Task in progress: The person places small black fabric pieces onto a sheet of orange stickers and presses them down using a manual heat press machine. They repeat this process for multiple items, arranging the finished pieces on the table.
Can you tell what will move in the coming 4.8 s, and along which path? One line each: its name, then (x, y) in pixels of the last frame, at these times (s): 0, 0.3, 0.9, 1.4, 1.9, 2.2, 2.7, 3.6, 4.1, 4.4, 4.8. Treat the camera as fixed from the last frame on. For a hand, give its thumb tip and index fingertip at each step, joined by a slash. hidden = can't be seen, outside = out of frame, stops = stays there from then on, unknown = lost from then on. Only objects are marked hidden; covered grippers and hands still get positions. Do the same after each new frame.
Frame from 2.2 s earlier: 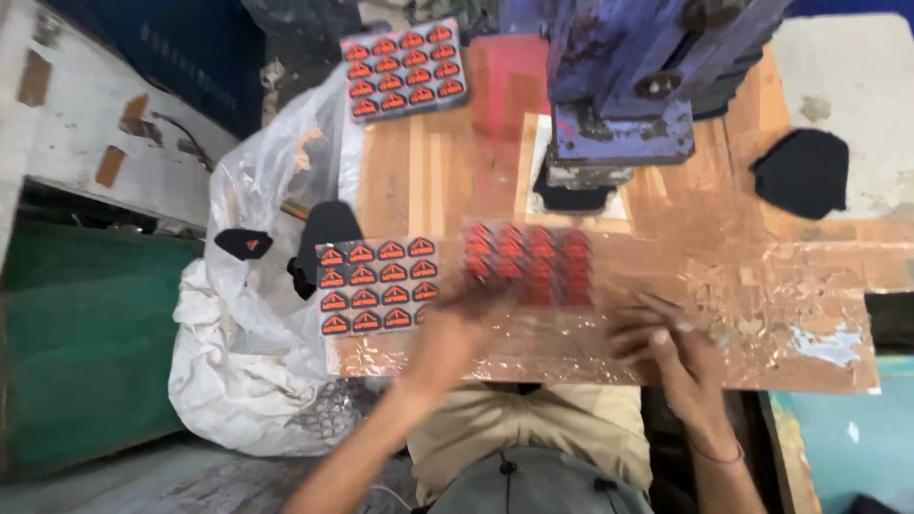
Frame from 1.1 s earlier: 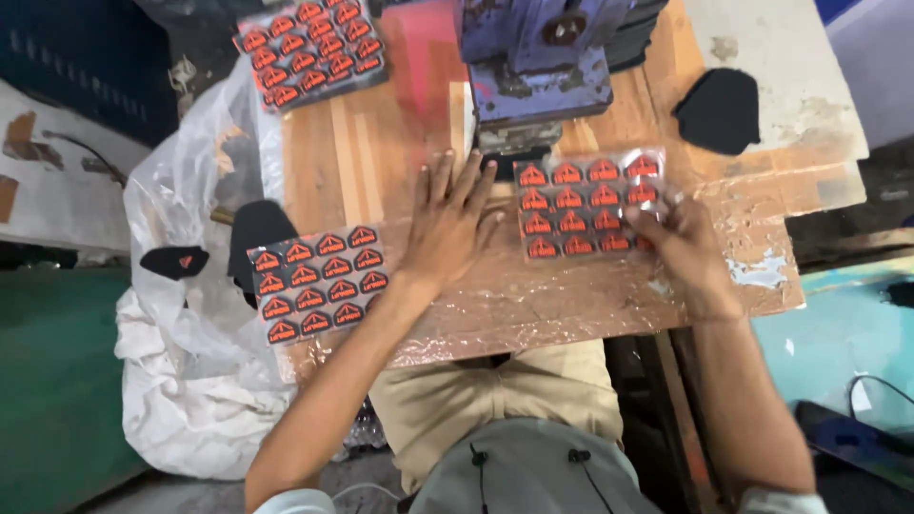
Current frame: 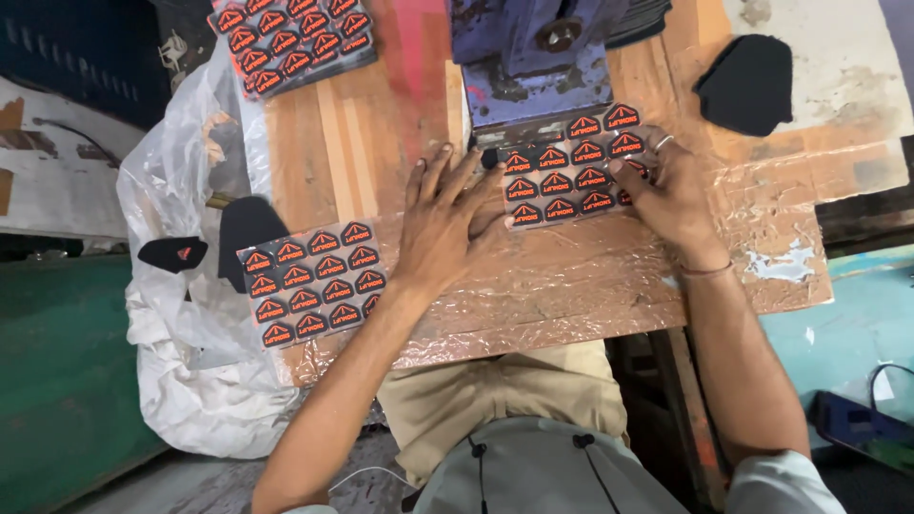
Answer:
orange sticker sheet: (314, 283) (314, 283) (493, 344) (449, 457) (658, 268) (645, 265) (694, 242) stops
orange sticker sheet: (571, 168) (568, 168) (569, 185) (569, 185) (569, 185) (569, 185) (540, 185) (324, 252) stops
black fabric piece: (251, 237) (251, 237) (448, 308) (464, 233) (228, 226) hidden hidden hidden hidden hidden hidden
black fabric piece: (511, 154) (503, 166) (503, 166) (503, 166) (503, 166) (503, 166) (466, 129) (260, 223) stops
black fabric piece: (745, 86) (745, 86) (745, 86) (745, 86) (745, 86) (745, 86) (745, 88) (528, 179) (528, 163) (526, 167) (507, 137)
black fabric piece: hidden hidden hidden hidden hidden hidden hidden hidden (683, 120) (644, 92) (644, 92)
left hand: (507, 223)/(499, 168) (451, 214)/(435, 163) (460, 322)/(451, 282) (479, 213)/(475, 199) (236, 243)/(218, 233) (355, 179)/(310, 138) (484, 170)/(459, 110) (489, 206)/(501, 171) (510, 218)/(507, 174) (501, 219)/(503, 185) (483, 158)/(480, 131)
right hand: (611, 165)/(611, 137) (618, 185)/(624, 148) (541, 307)/(555, 241) (515, 439)/(500, 440) (742, 227)/(752, 205) (731, 224)/(738, 204) (729, 135)/(745, 101) (542, 239)/(540, 207) (734, 149)/(723, 145) (673, 189)/(686, 172) (522, 212)/(534, 141)

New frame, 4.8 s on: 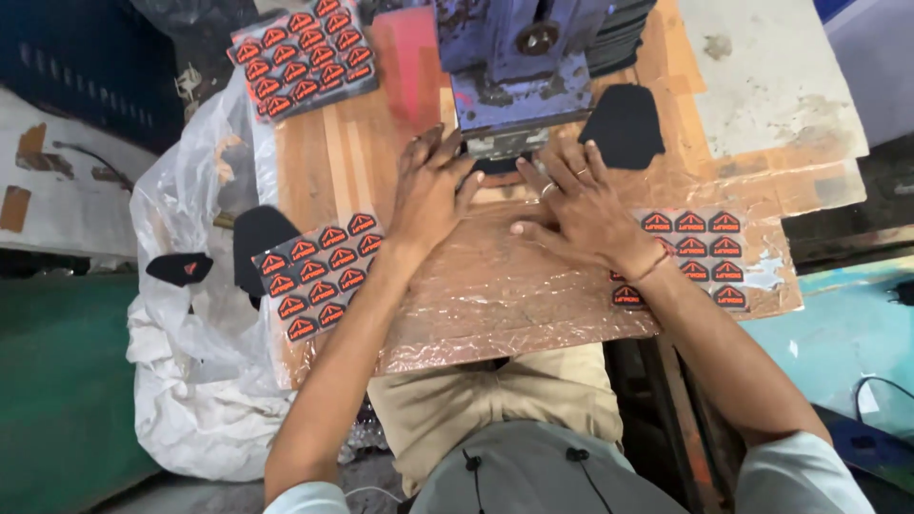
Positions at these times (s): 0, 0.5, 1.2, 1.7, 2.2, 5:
orange sticker sheet: (680, 260) (680, 260) (691, 244) (554, 168) (559, 162) (678, 266)
black fabric piece: (498, 161) (506, 165) (506, 167) (501, 165) (498, 166) (456, 150)
left hand: (478, 181)/(475, 155) (491, 215)/(480, 171) (490, 221)/(482, 172) (486, 217)/(483, 178) (494, 226)/(490, 183) (476, 214)/(444, 171)
right hand: (516, 232)/(526, 164) (522, 225)/(531, 173) (726, 259)/(745, 233) (586, 159)/(595, 145) (589, 155)/(596, 144) (635, 183)/(648, 153)

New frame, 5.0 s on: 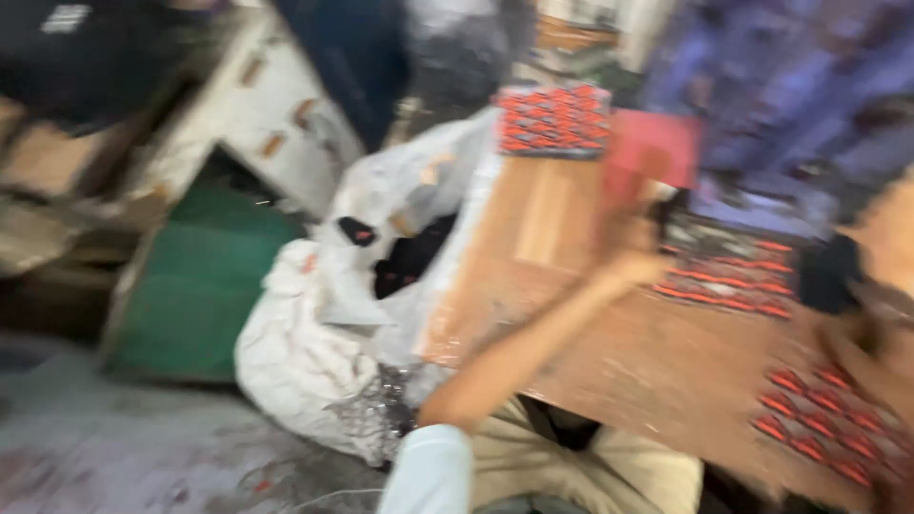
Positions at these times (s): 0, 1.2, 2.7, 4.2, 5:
orange sticker sheet: (825, 425) (825, 425) (825, 425) (628, 323) (831, 384)
black fabric piece: (668, 217) (482, 213) (482, 213) (571, 259) (549, 291)
black fabric piece: (828, 274) (699, 264) (690, 264) (658, 255) (658, 255)
left hand: (648, 279)/(638, 231) (680, 303)/(689, 247) (684, 311)/(688, 263) (594, 268)/(596, 253) (554, 281)/(553, 234)
right hand: (834, 322)/(859, 301) (709, 316)/(734, 269) (798, 288)/(816, 272) (680, 348)/(684, 348) (880, 390)/(897, 374)

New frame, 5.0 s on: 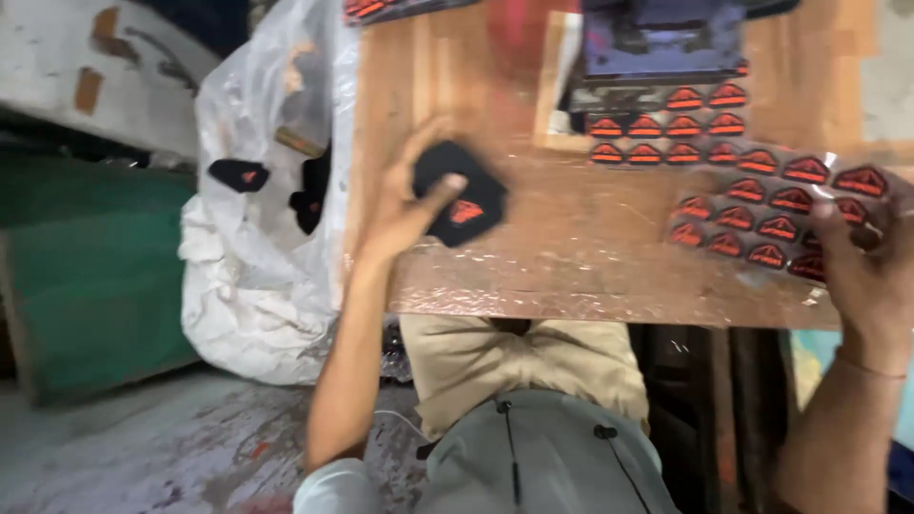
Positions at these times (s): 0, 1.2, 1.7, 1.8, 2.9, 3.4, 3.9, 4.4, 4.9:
orange sticker sheet: (771, 214) (859, 188) (851, 207) stops
orange sticker sheet: (668, 128) (582, 103) (434, 152) stops
black fabric piece: (583, 120) (510, 66) (376, 138) stops
black fabric piece: hidden hidden hidden hidden hidden hidden (644, 175) (627, 99) (634, 92)
left hand: (459, 180)/(443, 124) (528, 117)/(502, 49) (820, 79)/outside outside (702, 160)/(704, 53) unknown
right hand: (821, 209)/(839, 187) outside outside outside outside outside (623, 268)/(651, 214) (618, 167)/(652, 99) (676, 176)/(712, 148)

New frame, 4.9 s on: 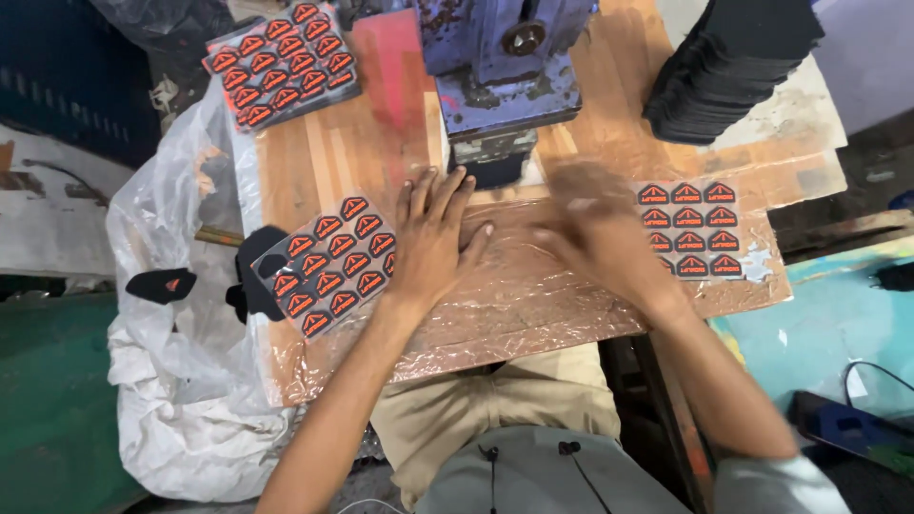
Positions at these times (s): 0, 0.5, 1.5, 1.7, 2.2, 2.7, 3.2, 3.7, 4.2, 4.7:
orange sticker sheet: (677, 230) (671, 235) (544, 149) (545, 149) (532, 161) (532, 161) (532, 161) (532, 161) (531, 159) (385, 285)
orange sticker sheet: (328, 264) (328, 264) (328, 264) (328, 264) (315, 291) (478, 287) (505, 330) (647, 230) (663, 237) (663, 237)
black fabric piece: (264, 270) (264, 270) (264, 270) (264, 270) (232, 297) (393, 286) (405, 277) hidden hidden hidden
black fabric piece: (494, 170) (487, 171) (486, 176) (486, 175) (459, 183) (459, 183) (459, 183) (459, 183) (460, 169) (317, 292)
left hand: (486, 227)/(466, 179) (489, 232)/(472, 181) (475, 224)/(476, 183) (476, 226)/(476, 185) (281, 303)/(247, 294) (431, 297)/(400, 246) (435, 310)/(371, 219) (206, 293)/(151, 283) (489, 174)/(445, 104) (346, 306)/(337, 284)
right hand: (552, 230)/(572, 200) (714, 253)/(730, 227) (573, 131)/(578, 124) (572, 131)/(575, 120) (635, 254)/(637, 228) (497, 281)/(494, 255) (570, 310)/(567, 301) (691, 220)/(706, 215) (736, 195)/(784, 173) (767, 82)/(781, 52)

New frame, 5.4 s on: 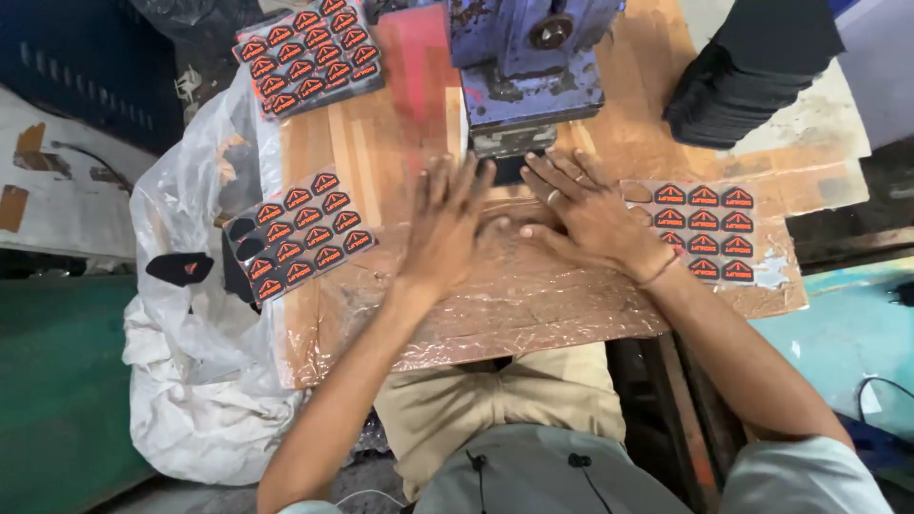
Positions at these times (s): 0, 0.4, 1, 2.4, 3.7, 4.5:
orange sticker sheet: (300, 236) (300, 236) (300, 236) (300, 236) (491, 345) (665, 251)
orange sticker sheet: (688, 231) (688, 231) (735, 257) (565, 150) (570, 161) (570, 161)
black fabric piece: (244, 261) (244, 261) (244, 261) (244, 261) (485, 253) (218, 291)
left hand: (497, 221)/(476, 160) (506, 231)/(489, 174) (502, 233)/(486, 181) (499, 230)/(489, 176) (489, 202)/(492, 222) (383, 200)/(345, 161)
right hand: (529, 236)/(533, 172) (533, 220)/(537, 174) (777, 263)/(802, 248) (597, 148)/(600, 136) (549, 361)/(536, 341) (715, 255)/(717, 253)

